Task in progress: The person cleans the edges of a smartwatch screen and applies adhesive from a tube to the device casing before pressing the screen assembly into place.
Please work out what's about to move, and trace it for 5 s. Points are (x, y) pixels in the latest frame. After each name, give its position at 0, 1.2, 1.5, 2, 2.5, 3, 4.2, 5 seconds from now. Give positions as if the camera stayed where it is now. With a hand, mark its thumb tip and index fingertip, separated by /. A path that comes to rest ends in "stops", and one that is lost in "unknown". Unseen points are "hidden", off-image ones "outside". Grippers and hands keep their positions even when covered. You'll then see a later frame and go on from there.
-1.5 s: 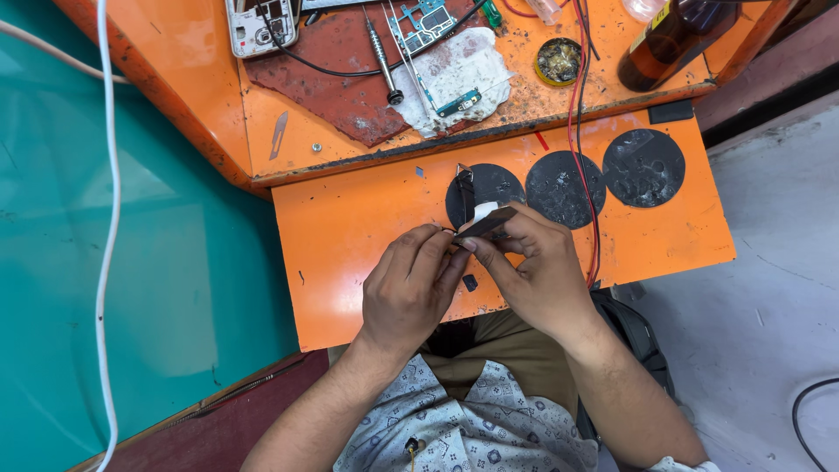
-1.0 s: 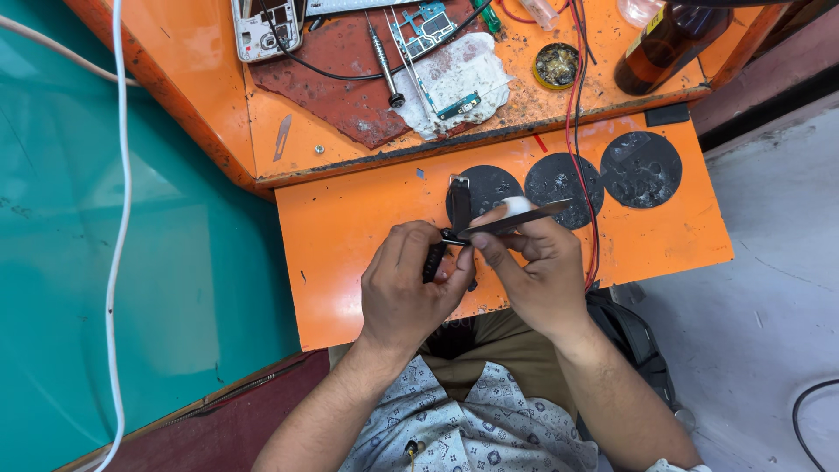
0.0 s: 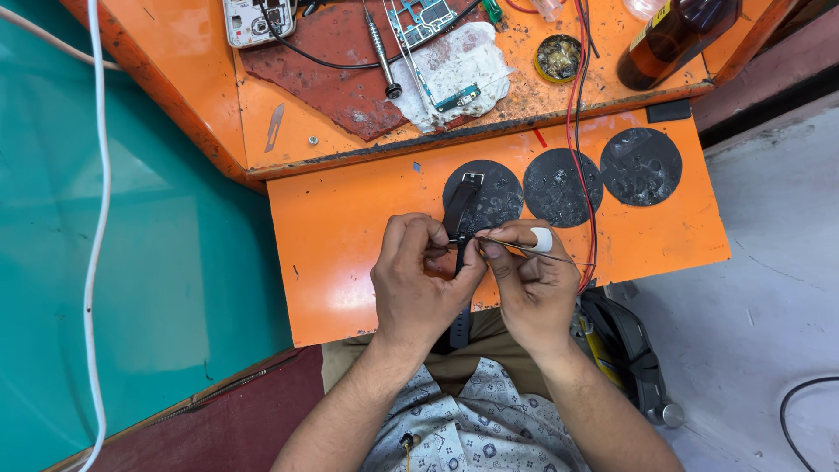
left hand: (471, 245)/(440, 238) (481, 246)/(443, 223) (479, 246)/(443, 225) (480, 244)/(448, 217) (481, 247)/(449, 223) (482, 247)/(448, 225) (482, 245)/(450, 222) (480, 243)/(444, 214)

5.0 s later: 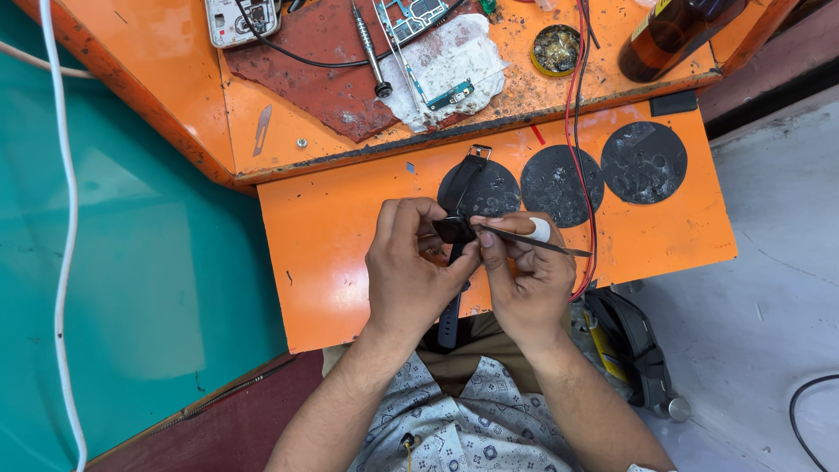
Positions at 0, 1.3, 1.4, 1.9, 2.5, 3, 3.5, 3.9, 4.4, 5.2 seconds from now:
black smartwatch with strap: (454, 229) (456, 228) (459, 228) (465, 225) (470, 229) (472, 230) (476, 234) stops
flat metal pry tool with black grip: (530, 240) (545, 234) (546, 233) (556, 227) (557, 230) (557, 236) hidden hidden hidden (543, 243)
left hand: (475, 244)/(438, 215) (475, 246)/(441, 212) (475, 245)/(444, 210) (462, 248)/(459, 199) (468, 254)/(469, 205) (468, 251)/(472, 208) (460, 257)/(472, 218) (463, 257)/(474, 216) (463, 257)/(473, 218) (471, 260)/(467, 219)
right hand: (486, 236)/(493, 223) (496, 236)/(502, 222) (497, 235)/(501, 219) (506, 228)/(509, 216) (506, 233)/(510, 218) (506, 238)/(511, 223) (510, 278)/(508, 264) (513, 282)/(499, 264) (512, 280)/(498, 261) (504, 252)/(509, 242)

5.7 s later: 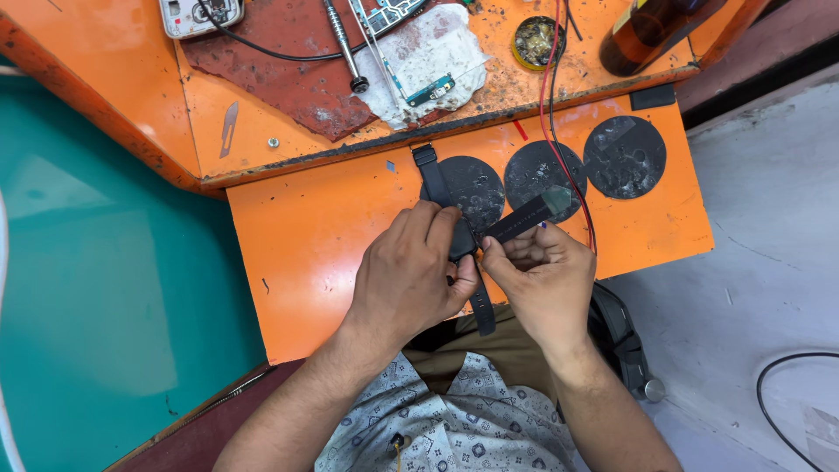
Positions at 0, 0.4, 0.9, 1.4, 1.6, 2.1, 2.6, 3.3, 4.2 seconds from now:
black smartwatch with strap: (460, 239) (460, 240) (462, 241) (463, 241) (461, 241) (462, 239) (461, 241) (443, 252) (423, 265)
flat metal pry tool with black grip: (524, 218) (480, 227) (518, 208) (496, 224) (498, 214) (508, 200) (531, 196) (526, 188) (526, 188)
left hand: (464, 259)/(450, 213) (467, 262)/(449, 213) (463, 261)/(449, 214) (464, 260)/(449, 215) (463, 260)/(449, 215) (464, 261)/(449, 215) (464, 262)/(452, 214) (448, 279)/(438, 227) (420, 297)/(416, 247)
right hand: (488, 243)/(496, 243) (476, 249)/(493, 253) (489, 239)/(496, 247) (481, 242)/(492, 253) (481, 233)/(488, 242) (481, 222)/(487, 229) (498, 235)/(508, 237) (461, 297)/(470, 240) (443, 297)/(438, 256)

